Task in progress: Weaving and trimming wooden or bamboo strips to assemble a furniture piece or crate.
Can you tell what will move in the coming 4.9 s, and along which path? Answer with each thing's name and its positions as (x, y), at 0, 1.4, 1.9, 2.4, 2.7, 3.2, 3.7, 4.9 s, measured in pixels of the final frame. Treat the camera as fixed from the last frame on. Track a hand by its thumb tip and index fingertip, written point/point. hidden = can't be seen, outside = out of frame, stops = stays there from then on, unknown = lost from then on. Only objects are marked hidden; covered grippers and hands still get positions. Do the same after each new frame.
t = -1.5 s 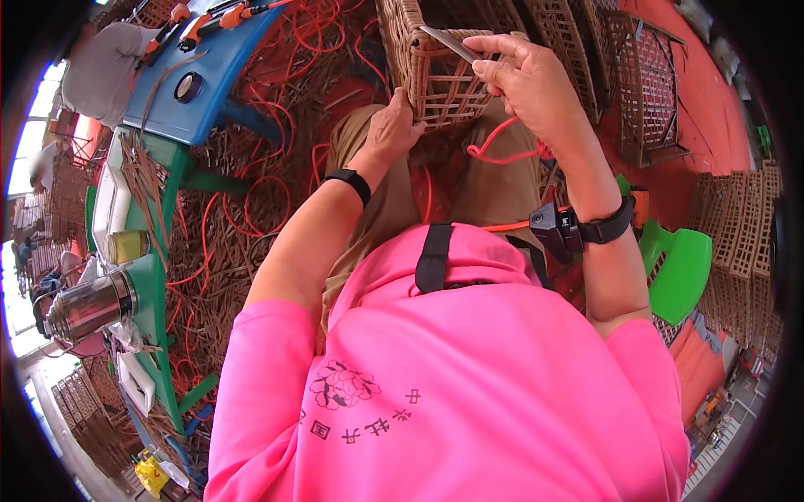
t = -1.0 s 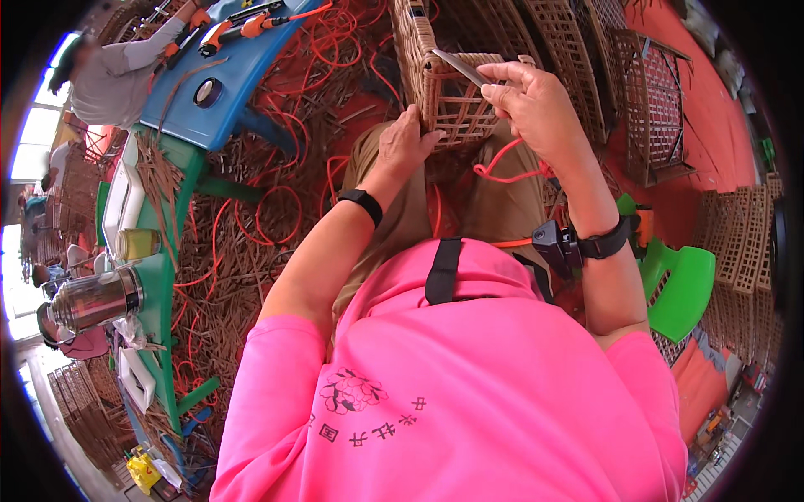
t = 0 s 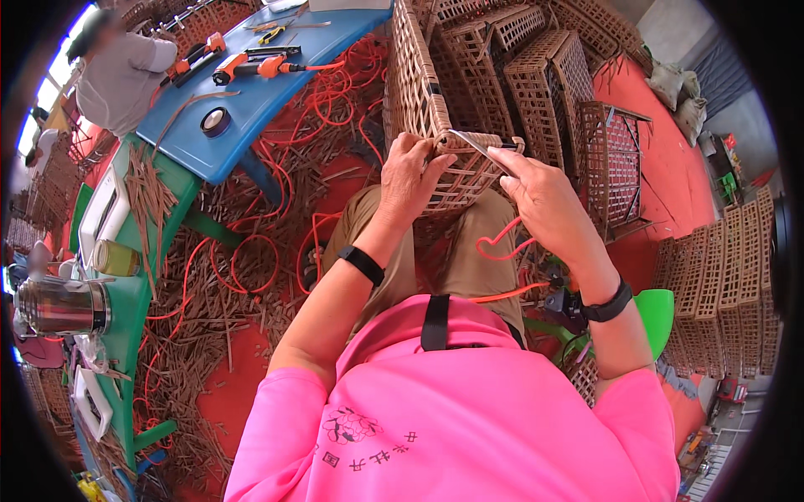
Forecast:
woven wicker basket frame: (437, 125) (436, 129) (429, 119) (429, 124) (425, 147) (423, 148) (419, 148) (431, 143)
flat metal weaving blade: (481, 149) (490, 155) (521, 150) (522, 136) (533, 180) (531, 181) (529, 184) (524, 145)
left hand: (449, 158)/(436, 145) (445, 154)/(450, 145) (446, 158)/(447, 154) (461, 166)/(443, 176) (465, 245)/(436, 220) (452, 233)/(432, 216) (450, 235)/(430, 211) (434, 216)/(412, 195)
right hand: (508, 182)/(496, 153) (500, 184)/(497, 158) (527, 173)/(527, 159) (525, 155)/(511, 153) (521, 208)/(512, 207) (504, 218)/(513, 209) (505, 220)/(512, 205) (501, 173)/(506, 162)

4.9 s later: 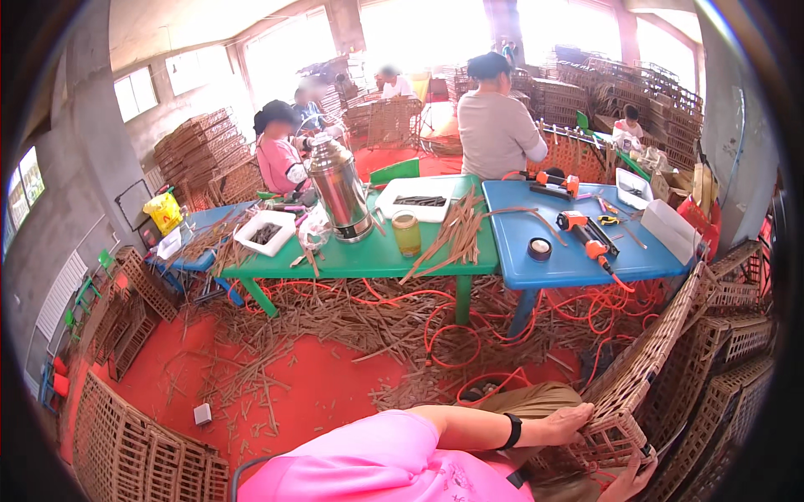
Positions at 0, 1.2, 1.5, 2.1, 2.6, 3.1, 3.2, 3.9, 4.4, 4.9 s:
left hand: (579, 444)/(585, 419) (573, 448)/(572, 433) stops

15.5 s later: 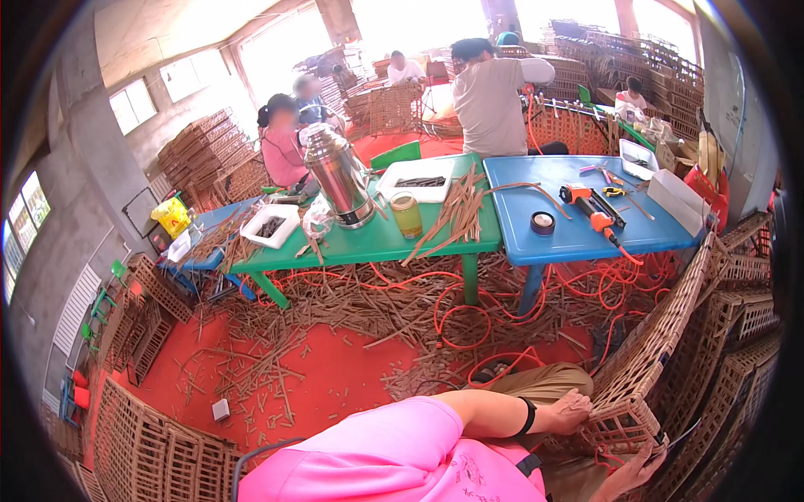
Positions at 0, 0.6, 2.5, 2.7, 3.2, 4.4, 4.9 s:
left hand: (579, 428)/(582, 413) (577, 426)/(581, 412) (579, 430)/(582, 413) (593, 427)/(593, 407) stops

